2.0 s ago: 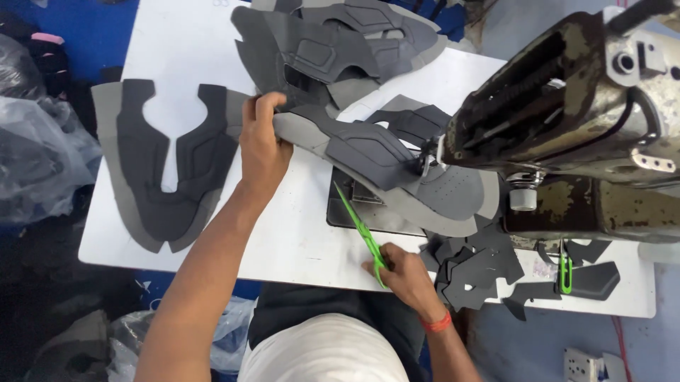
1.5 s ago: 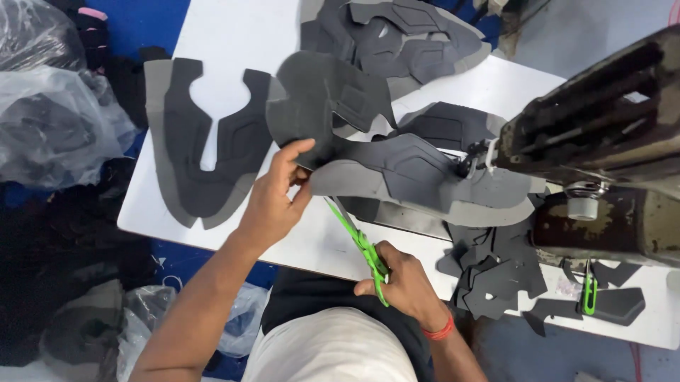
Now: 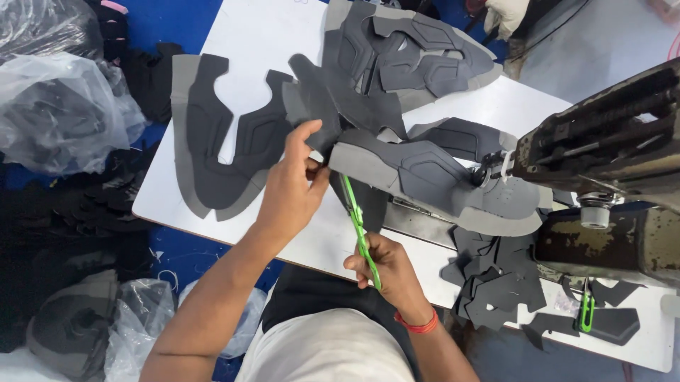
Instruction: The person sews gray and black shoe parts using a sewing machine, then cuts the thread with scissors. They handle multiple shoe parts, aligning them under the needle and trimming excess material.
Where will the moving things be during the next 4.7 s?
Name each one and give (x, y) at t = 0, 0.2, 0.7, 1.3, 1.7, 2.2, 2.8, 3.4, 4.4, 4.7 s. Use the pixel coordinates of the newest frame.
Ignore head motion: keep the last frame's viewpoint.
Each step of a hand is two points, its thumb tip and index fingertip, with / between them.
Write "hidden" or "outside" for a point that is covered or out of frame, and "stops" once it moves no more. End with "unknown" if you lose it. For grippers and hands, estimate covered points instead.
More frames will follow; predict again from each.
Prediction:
green-handled scissors: (358, 225) (369, 232) (392, 226) stops
gray and black shoe upper: (338, 106) (318, 74) (350, 15) stops
stack of black cut pieces: (499, 289) (499, 289) (499, 289) (501, 295) (510, 279) (542, 231) hidden hidden hidden hidden
left hand: (329, 171)/(316, 124) (307, 142)/(289, 97) (348, 189)/(344, 183) (473, 273)/(472, 240) (472, 281)/(471, 257) (477, 278)/(481, 242) (404, 296)/(407, 287) (400, 283)/(392, 274) (397, 292)/(393, 281) (396, 294)/(391, 282)
right hand: (345, 260)/(358, 264) (359, 268)/(376, 268) (429, 262)/(440, 253) (490, 315)/(492, 317) (494, 291)/(493, 298) (534, 253)/(552, 254) (548, 187)/(552, 179) (537, 139)/(545, 127) (591, 185)/(609, 160) (520, 215)/(532, 204)

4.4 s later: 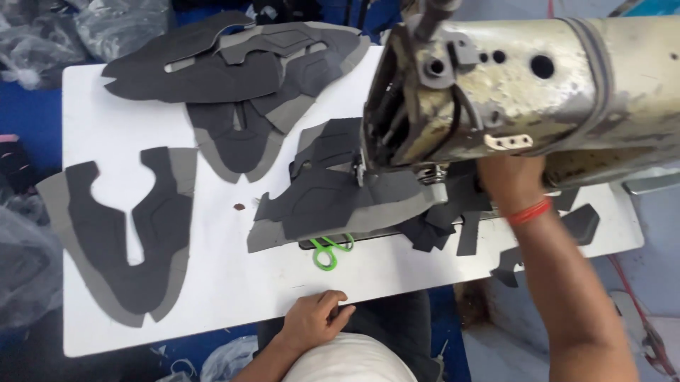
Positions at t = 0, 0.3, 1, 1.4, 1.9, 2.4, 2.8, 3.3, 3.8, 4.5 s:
gray and black shoe upper: (338, 202) (338, 202) (338, 202) (338, 202) (338, 202) (338, 202) (338, 202) (338, 202) (343, 186) (332, 174)
stack of black cut pieces: hidden hidden hidden hidden hidden hidden (449, 169) (446, 182) stops
left hand: (352, 310)/(344, 301) (352, 312)/(344, 301) (350, 300)/(343, 295) (350, 301)/(344, 297) (351, 300)/(342, 297) (351, 305)/(341, 299) (353, 308)/(342, 299) (326, 292)/(342, 272) (347, 206)/(346, 196) (347, 194)/(346, 185)
right hand: (485, 131)/(489, 101) (440, 184)/(448, 167) (403, 102)/(404, 86) (420, 165)/(422, 147) (426, 138)/(428, 114) (445, 120)/(448, 89) (445, 185)/(452, 155) (449, 219)/(465, 193) (394, 221)/(397, 191) (395, 210)/(403, 180)

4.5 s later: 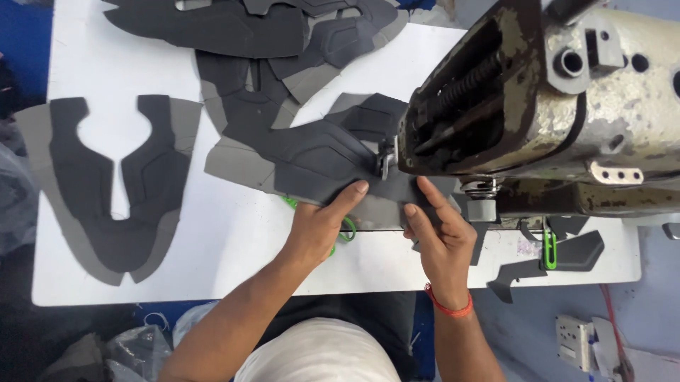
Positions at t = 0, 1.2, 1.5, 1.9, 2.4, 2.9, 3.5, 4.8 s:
gray and black shoe upper: (345, 161) (333, 132) (336, 140) stops
gray and black shoe upper: (117, 191) (117, 191) (117, 191) (119, 190) (121, 191) (71, 237) (356, 267) (355, 255)
black angled overlay strip: hidden hidden hidden (459, 213) (471, 235) (302, 315) hidden (316, 286)
left hand: (361, 187)/(360, 177) (349, 150)/(354, 148) (305, 231)/(304, 220) (110, 218)/(60, 217) (115, 215)/(37, 207) (75, 273)/(30, 247) (308, 311)/(312, 283) (310, 286)/(325, 269)
right hand: (409, 210)/(421, 179) (458, 256)/(456, 247) (444, 217)/(464, 200) (444, 221)/(468, 213) (470, 276)/(469, 265) (329, 332)/(318, 321) (394, 314)/(388, 299) (338, 316)/(339, 295)

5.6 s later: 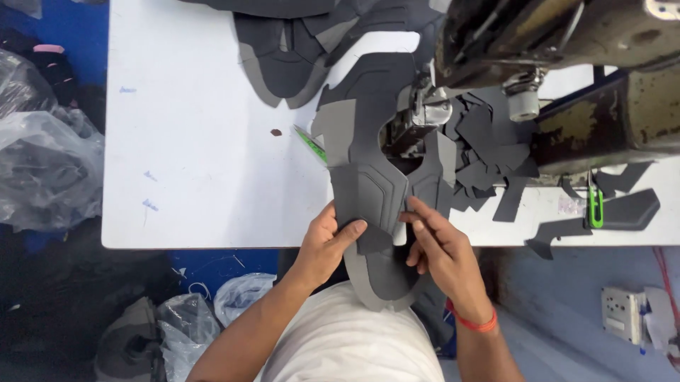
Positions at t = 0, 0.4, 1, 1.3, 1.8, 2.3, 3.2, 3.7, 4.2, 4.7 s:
gray and black shoe upper: (395, 202) (396, 200) (396, 200) (395, 200) (393, 198) (392, 200) (413, 202) stops
black angled overlay strip: (356, 212) (351, 212) (350, 214) (348, 214) (346, 214) (343, 218) (350, 211) stops
left hand: (363, 223)/(366, 201) (365, 220)/(364, 201) (375, 232)/(365, 198) (373, 231)/(362, 197) (372, 231)/(363, 195) (371, 234)/(371, 219) (382, 235)/(378, 224) stops
right hand: (420, 223)/(412, 201) (400, 235)/(401, 203) (405, 226)/(403, 202) (408, 227)/(403, 203) (395, 234)/(402, 204) (392, 238)/(402, 206) (460, 234)/(468, 205) stops

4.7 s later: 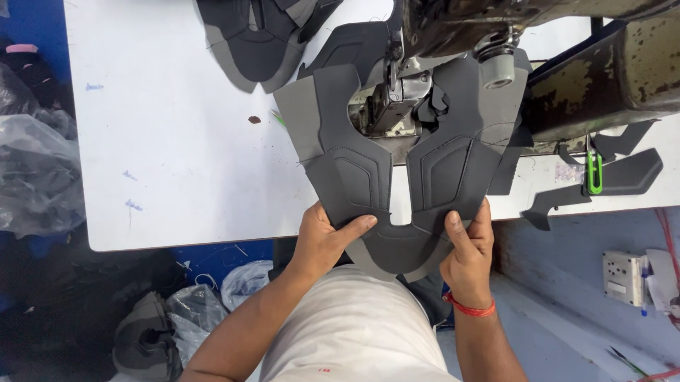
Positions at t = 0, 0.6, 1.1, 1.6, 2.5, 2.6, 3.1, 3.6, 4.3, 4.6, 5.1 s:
gray and black shoe upper: (399, 183) (387, 182) (383, 187) (389, 190) (403, 196) (402, 196) (400, 196) (399, 194) (410, 182) (411, 175) (416, 159)
black angled overlay strip: (335, 197) (338, 199) (345, 206) (352, 215) (377, 228) (374, 228) (371, 228) (370, 223) (380, 212) (380, 206) (389, 186)
left hand: (372, 220)/(367, 209) (375, 222)/(372, 210) (378, 230)/(379, 215) (383, 239)/(383, 226) (366, 215)/(344, 152) (364, 213)/(343, 161) (363, 206)/(343, 158) (367, 192)/(360, 197) (383, 171)/(377, 174) (383, 167)/(375, 168) (390, 141)/(383, 146)
right hand: (452, 212)/(461, 182) (450, 198)/(472, 171) (399, 230)/(399, 206) (404, 236)/(407, 215) (420, 247)/(427, 230) (419, 249)/(426, 232) (416, 252)/(423, 232) (414, 245)/(421, 225) (424, 239)/(431, 220) (422, 236)/(431, 218) (433, 214)/(439, 194)

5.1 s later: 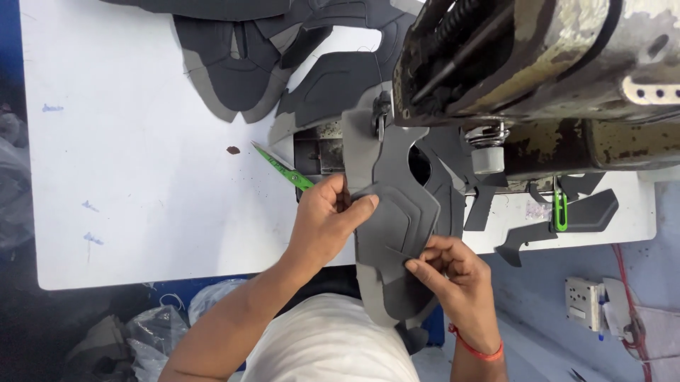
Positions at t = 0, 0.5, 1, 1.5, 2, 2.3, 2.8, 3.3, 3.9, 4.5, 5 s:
gray and black shoe upper: (399, 212) (396, 187) (391, 178) (400, 164) (396, 166) (397, 164) (395, 149) (390, 136) (375, 151) (355, 144) (358, 145)
black angled overlay strip: (372, 239) (374, 208) (368, 200) (373, 189) (372, 181) (372, 181) (375, 161) (378, 153) (366, 149) stops
left hand: (374, 199)/(368, 202) (376, 160)/(373, 166) (371, 145)/(371, 148) (385, 169)/(377, 155) (378, 191)/(354, 140) (368, 193)/(354, 151) (370, 165)/(357, 129) (364, 142)/(350, 109) (370, 111)/(395, 95) (361, 159)/(372, 97) (359, 158)/(372, 96)
right hand: (415, 263)/(421, 243) (418, 231)/(424, 212) (408, 224)/(418, 206) (414, 207)/(424, 192) (414, 209)/(421, 194) (415, 207)/(423, 192) (415, 182)/(422, 167) (409, 165)/(422, 154) (377, 167)/(394, 167) (406, 170)/(414, 174) (406, 160)/(402, 144)

